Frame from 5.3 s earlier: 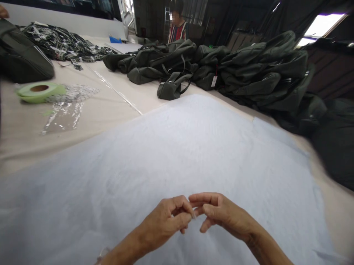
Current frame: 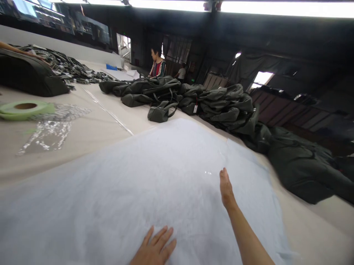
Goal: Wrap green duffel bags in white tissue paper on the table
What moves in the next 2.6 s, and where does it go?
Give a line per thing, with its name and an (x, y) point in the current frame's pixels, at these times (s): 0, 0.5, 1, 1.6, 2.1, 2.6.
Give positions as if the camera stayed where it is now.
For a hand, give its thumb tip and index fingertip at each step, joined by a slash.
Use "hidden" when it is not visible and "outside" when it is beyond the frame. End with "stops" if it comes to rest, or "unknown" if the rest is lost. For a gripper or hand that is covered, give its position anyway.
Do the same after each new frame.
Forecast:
left hand: (168, 263)/(175, 241) outside unknown
right hand: (221, 171)/(223, 169) outside unknown

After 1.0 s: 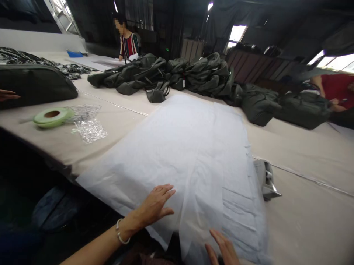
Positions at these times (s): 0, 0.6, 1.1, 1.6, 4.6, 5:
left hand: (171, 214)/(176, 192) (156, 223)/(169, 216) (156, 227)/(169, 217) (159, 239)/(170, 226) (159, 220)/(160, 219) (158, 219)/(159, 218)

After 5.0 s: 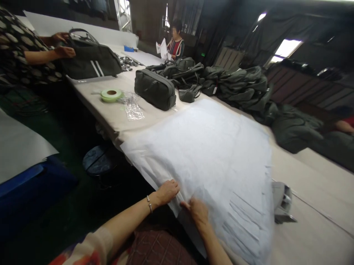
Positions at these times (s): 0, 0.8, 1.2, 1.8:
left hand: (175, 194)/(176, 194) (168, 194)/(176, 187) (166, 193)/(175, 189) (175, 200)/(179, 193)
right hand: (186, 203)/(190, 207) (300, 208)/(296, 213) (298, 214)/(294, 218) unknown

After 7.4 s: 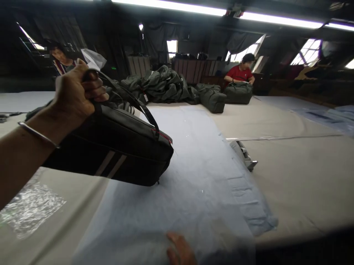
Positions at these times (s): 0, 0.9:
dark green duffel bag with white stripes: (105, 146) (117, 151)
left hand: (79, 56)/(87, 75) (88, 36)/(103, 63)

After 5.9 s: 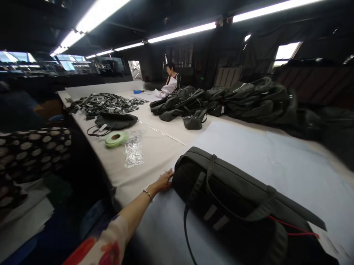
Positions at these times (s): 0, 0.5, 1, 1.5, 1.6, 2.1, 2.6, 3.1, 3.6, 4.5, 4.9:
dark green duffel bag with white stripes: (243, 213) (243, 213) (231, 205) (229, 201) (232, 200) (231, 202) (226, 205) (226, 199) (219, 194) (224, 195) (227, 199)

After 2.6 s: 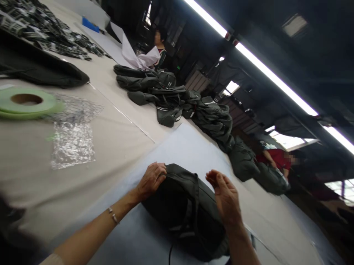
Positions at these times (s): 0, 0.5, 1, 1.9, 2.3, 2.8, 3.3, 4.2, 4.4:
dark green duffel bag with white stripes: (185, 210) (182, 201) (181, 199) (181, 198) (184, 201) (188, 210) stops
left hand: (166, 177)/(167, 177) (187, 227)/(190, 220) (199, 241)/(196, 244) outside/(201, 253) outside (180, 193)/(192, 187) (190, 185)/(188, 174) (196, 179)/(201, 181) (199, 181)/(199, 184)
right hand: (217, 176)/(210, 174) (212, 253)/(206, 238) (243, 254)/(236, 229) outside outside/(207, 252) (246, 250)/(247, 247) (284, 238)/(284, 235) (210, 231)/(205, 223) (201, 231)/(193, 224)

